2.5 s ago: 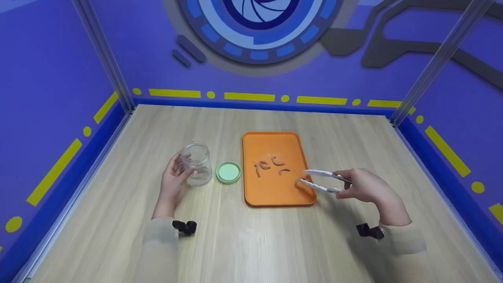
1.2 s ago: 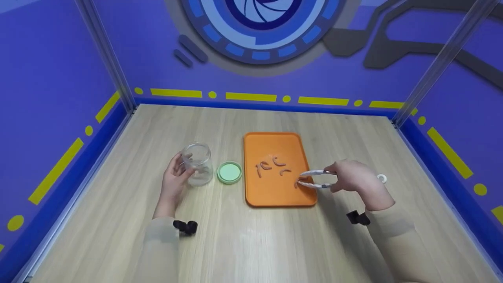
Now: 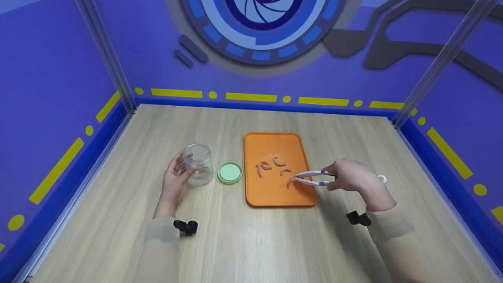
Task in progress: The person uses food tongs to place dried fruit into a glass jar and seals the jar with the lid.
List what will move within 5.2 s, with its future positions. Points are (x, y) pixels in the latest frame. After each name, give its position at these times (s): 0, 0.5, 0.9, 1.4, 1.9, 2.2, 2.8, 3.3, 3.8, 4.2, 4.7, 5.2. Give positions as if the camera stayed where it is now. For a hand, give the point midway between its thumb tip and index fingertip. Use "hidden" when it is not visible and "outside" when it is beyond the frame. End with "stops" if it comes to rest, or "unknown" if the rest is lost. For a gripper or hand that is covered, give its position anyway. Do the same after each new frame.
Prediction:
white and steel food tongs: (316, 178) (310, 172) (303, 167) (293, 161) (280, 156) (271, 153) (246, 149) (226, 146) (222, 147) (224, 148) (228, 149) (242, 153)
reddish-brown dried fruit strip: (291, 182) (284, 172) (275, 166) (265, 159) (252, 154) (242, 152) (218, 149) (198, 147) (195, 150) hidden hidden hidden
right hand: (327, 187) (322, 180) (315, 174) (304, 169) (293, 164) (283, 162) (260, 155) (241, 153) (236, 154) (237, 155) (242, 157) (256, 161)

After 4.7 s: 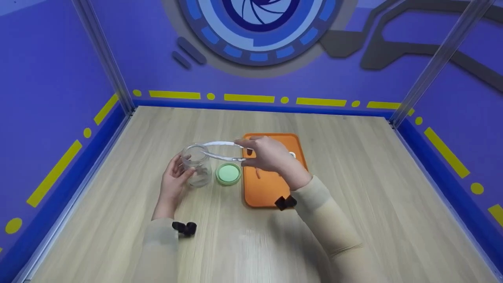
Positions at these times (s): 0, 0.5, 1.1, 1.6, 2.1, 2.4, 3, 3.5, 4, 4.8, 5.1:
white and steel food tongs: (226, 150) (240, 154) (259, 160) (271, 164) (281, 167) (287, 168) (299, 169) (306, 173) stops
right hand: (241, 158) (254, 162) (274, 169) (285, 172) (294, 174) (300, 176) (311, 177) (317, 180) stops

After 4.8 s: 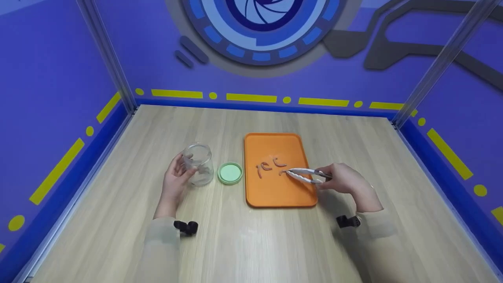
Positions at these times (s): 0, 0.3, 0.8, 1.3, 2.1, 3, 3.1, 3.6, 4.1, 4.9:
white and steel food tongs: (309, 175) (308, 175) (304, 172) (300, 169) (283, 161) (252, 151) (248, 150) (232, 149) stops
reddish-brown dried fruit strip: (284, 172) (281, 171) (277, 168) (272, 164) (254, 156) (221, 147) (218, 146) (202, 147) (197, 150) hidden
right hand: (318, 184) (317, 184) (316, 181) (311, 177) (295, 170) (264, 160) (262, 159) (247, 159) stops

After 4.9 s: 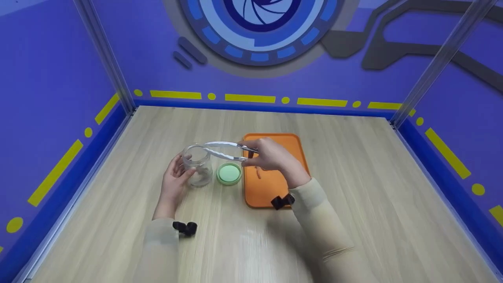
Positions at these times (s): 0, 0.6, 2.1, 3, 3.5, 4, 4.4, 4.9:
white and steel food tongs: (228, 151) (241, 152) (282, 162) (295, 168) (294, 168) (295, 168) (294, 166) (289, 163)
right hand: (243, 158) (255, 160) (294, 170) (305, 175) (305, 175) (306, 175) (305, 173) (301, 171)

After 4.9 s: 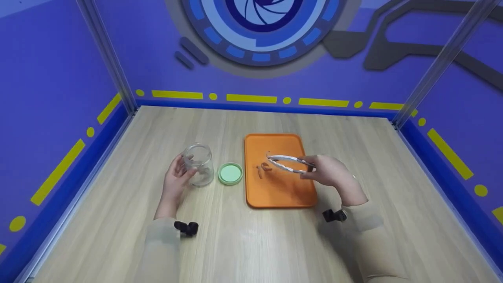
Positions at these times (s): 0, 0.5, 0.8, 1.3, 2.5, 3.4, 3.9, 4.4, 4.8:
white and steel food tongs: (290, 164) (280, 161) (273, 158) (256, 154) (222, 153) (225, 153) (237, 155) (252, 158) (265, 164)
curved dried fruit strip: (268, 156) (257, 152) (248, 150) (230, 146) (197, 150) hidden hidden hidden hidden
right hand: (302, 171) (292, 168) (285, 166) (267, 163) (236, 160) (241, 161) (252, 162) (264, 167) (277, 172)

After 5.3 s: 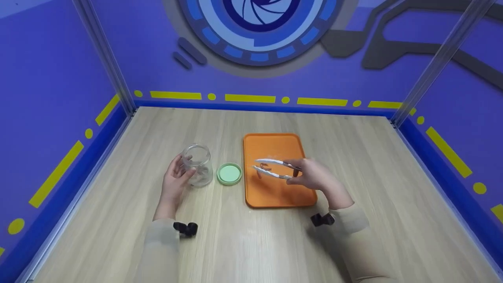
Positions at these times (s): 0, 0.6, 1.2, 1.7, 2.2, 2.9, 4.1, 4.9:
white and steel food tongs: (277, 169) (282, 171) (284, 172) (284, 172) (284, 172) (280, 167) (250, 156) (220, 154)
curled dried fruit strip: (264, 166) (264, 166) (264, 166) (263, 166) (263, 165) (259, 160) (224, 147) (194, 148)
right hand: (287, 176) (294, 177) (295, 179) (294, 180) (295, 179) (292, 175) (263, 164) (235, 161)

